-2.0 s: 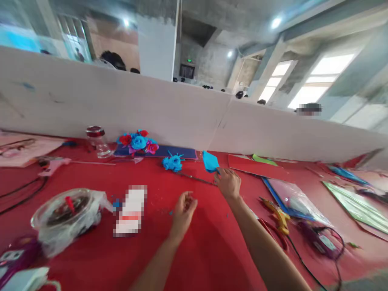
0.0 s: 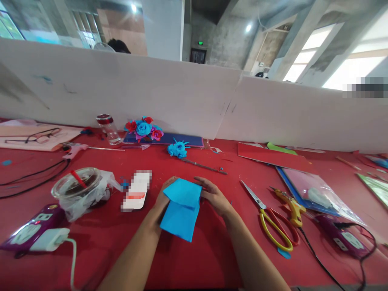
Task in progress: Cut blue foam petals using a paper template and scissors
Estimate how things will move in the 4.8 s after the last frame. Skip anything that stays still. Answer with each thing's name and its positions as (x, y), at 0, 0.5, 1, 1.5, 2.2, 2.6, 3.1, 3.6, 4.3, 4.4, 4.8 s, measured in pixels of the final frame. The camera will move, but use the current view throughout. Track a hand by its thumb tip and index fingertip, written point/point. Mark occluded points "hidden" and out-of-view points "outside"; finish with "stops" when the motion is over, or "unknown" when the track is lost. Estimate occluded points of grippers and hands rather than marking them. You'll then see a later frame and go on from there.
folded blue foam sheet: (181, 209) (196, 196) (197, 194) (196, 204) (193, 194) (195, 185) (196, 209) (195, 208) (194, 207) (192, 206) (192, 202)
right hand: (199, 190)/(195, 179) (203, 181)/(198, 186) (202, 185)/(198, 184) (207, 187)/(204, 188) (209, 181)/(207, 176) (202, 183)/(204, 173) (198, 184)/(198, 180) stops

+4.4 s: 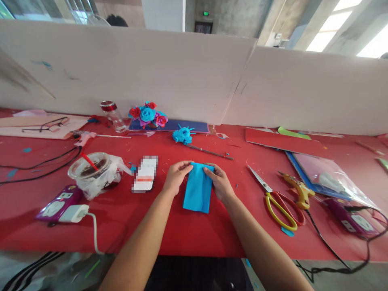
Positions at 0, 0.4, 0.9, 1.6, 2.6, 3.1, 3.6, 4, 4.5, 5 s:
folded blue foam sheet: (198, 188) (198, 184) (204, 173) (208, 165) (198, 167) (199, 171) (199, 182) (200, 185) (203, 186) (197, 175)
left hand: (194, 165)/(194, 163) (196, 166)/(197, 168) (197, 167)/(197, 170) (130, 176)/(81, 169) (194, 176)/(189, 168) (188, 176)/(190, 174) (186, 176)/(186, 177) (187, 178)/(186, 179) (191, 183)/(190, 184) (190, 181)/(187, 176)
right hand: (205, 168)/(205, 167) (205, 168)/(203, 167) (207, 167)/(205, 164) (203, 169)/(206, 168) (199, 176)/(200, 172) (205, 172)/(203, 175) (211, 171)/(210, 172) (210, 172)/(212, 175) (215, 168)/(215, 170) (202, 181)/(202, 170)

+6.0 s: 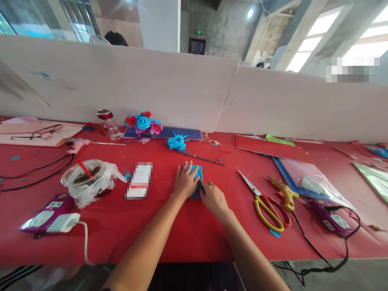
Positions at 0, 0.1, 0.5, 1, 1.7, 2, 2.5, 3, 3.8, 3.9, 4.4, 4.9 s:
folded blue foam sheet: (194, 182) (194, 182) (194, 181) (195, 187) (177, 188) (180, 188) (187, 166) (194, 168) (187, 171) (180, 170) (174, 169) (178, 168)
scissors with yellow and red handles: (264, 201) (264, 201) (264, 201) (262, 199) (260, 199) (258, 202) (273, 186) (212, 182) (217, 176) (221, 178) (207, 219) (207, 217)
left hand: (196, 175)/(195, 166) (191, 174)/(185, 167) (186, 172)/(177, 170) (192, 173)/(190, 171) (182, 170)/(181, 176) (180, 167)/(180, 170) (181, 167)/(185, 162) (195, 175)/(197, 172) (195, 172)/(194, 174) (191, 170)/(189, 172) (184, 167)/(185, 165) (187, 168)/(186, 165)
right hand: (202, 190)/(200, 181) (201, 190)/(202, 179) (255, 200)/(253, 192) (265, 207)/(261, 197) (263, 206)/(260, 195) (260, 206)/(260, 202) (264, 186)/(269, 178) (209, 176)/(214, 177) (211, 175)/(218, 169) (215, 175)/(220, 172) (207, 217)/(197, 213) (208, 210)/(197, 209)

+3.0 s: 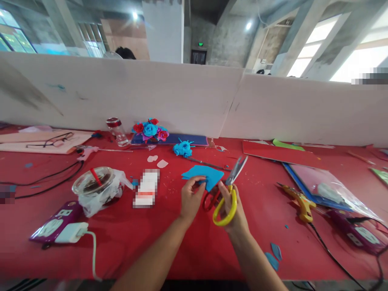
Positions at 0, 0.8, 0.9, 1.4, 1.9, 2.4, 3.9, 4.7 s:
folded blue foam sheet: (203, 175) (196, 178) (189, 177) (183, 176) (186, 175) (190, 175) (200, 181) (194, 177)
scissors with yellow and red handles: (226, 191) (230, 184) (235, 186) (221, 231) (221, 229) (224, 216) (233, 215) (254, 198)
left hand: (205, 183)/(206, 179) (205, 180)/(203, 182) (200, 177)/(198, 179) (192, 174)/(193, 172) (196, 175)/(194, 172) (200, 177)/(198, 173) (213, 186)/(212, 185) (203, 182)/(200, 176)
right hand: (220, 184)/(225, 185) (222, 183)/(228, 177) (227, 183)/(231, 180) (220, 228)/(208, 224) (221, 221)/(208, 219) (228, 208)/(212, 210) (247, 202)/(225, 214) (254, 201)/(252, 194)

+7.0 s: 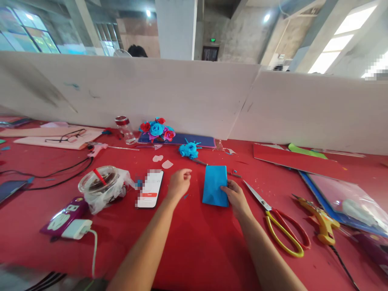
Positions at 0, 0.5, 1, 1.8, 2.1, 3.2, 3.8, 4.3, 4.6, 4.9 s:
pink paper petal template: (167, 164) (170, 164) (177, 172) (188, 185) (195, 192) (201, 202) (202, 203) hidden hidden hidden
pink heart-shaped paper template: (158, 158) (171, 163) (185, 167) stops
left hand: (189, 175)/(191, 171) (172, 160)/(173, 159) (173, 175)/(176, 173) (186, 188)/(190, 182) (197, 188)/(199, 185) (211, 194)/(209, 198) (208, 200)/(209, 189) (207, 201)/(211, 193) (207, 199)/(209, 192) (207, 181)/(208, 184)
right hand: (220, 185)/(221, 181) (225, 182)/(225, 178) (225, 188)/(225, 179) (223, 191)/(223, 190) (223, 188)/(224, 188) (221, 188)/(223, 180) (221, 191)/(223, 181) (222, 184)/(223, 179) (218, 187)/(217, 187) (219, 184)/(215, 180)

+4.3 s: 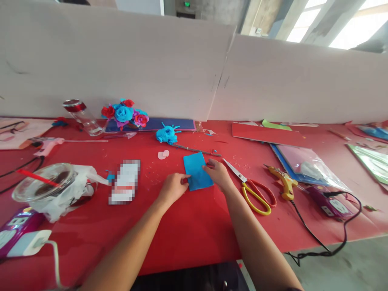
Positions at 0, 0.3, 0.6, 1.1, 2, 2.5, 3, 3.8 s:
folded blue foam sheet: (198, 171) (196, 170) (192, 167) (194, 170) (203, 163) stops
pink paper petal template: hidden hidden hidden hidden (175, 179) (168, 166) (173, 162) (192, 165)
left hand: (188, 184)/(192, 176) (188, 182)/(190, 176) (184, 164)/(187, 167) (189, 171)/(189, 173) (184, 169)/(182, 178) (175, 165)/(174, 158) (174, 163)/(172, 161) (187, 169)/(186, 169)
right hand: (202, 166)/(204, 160) (197, 168)/(197, 169) (196, 165)/(194, 163) (193, 169)/(192, 165) (199, 162)/(199, 160) (197, 165)/(198, 160) (199, 163)/(201, 160) (198, 165)/(197, 162)

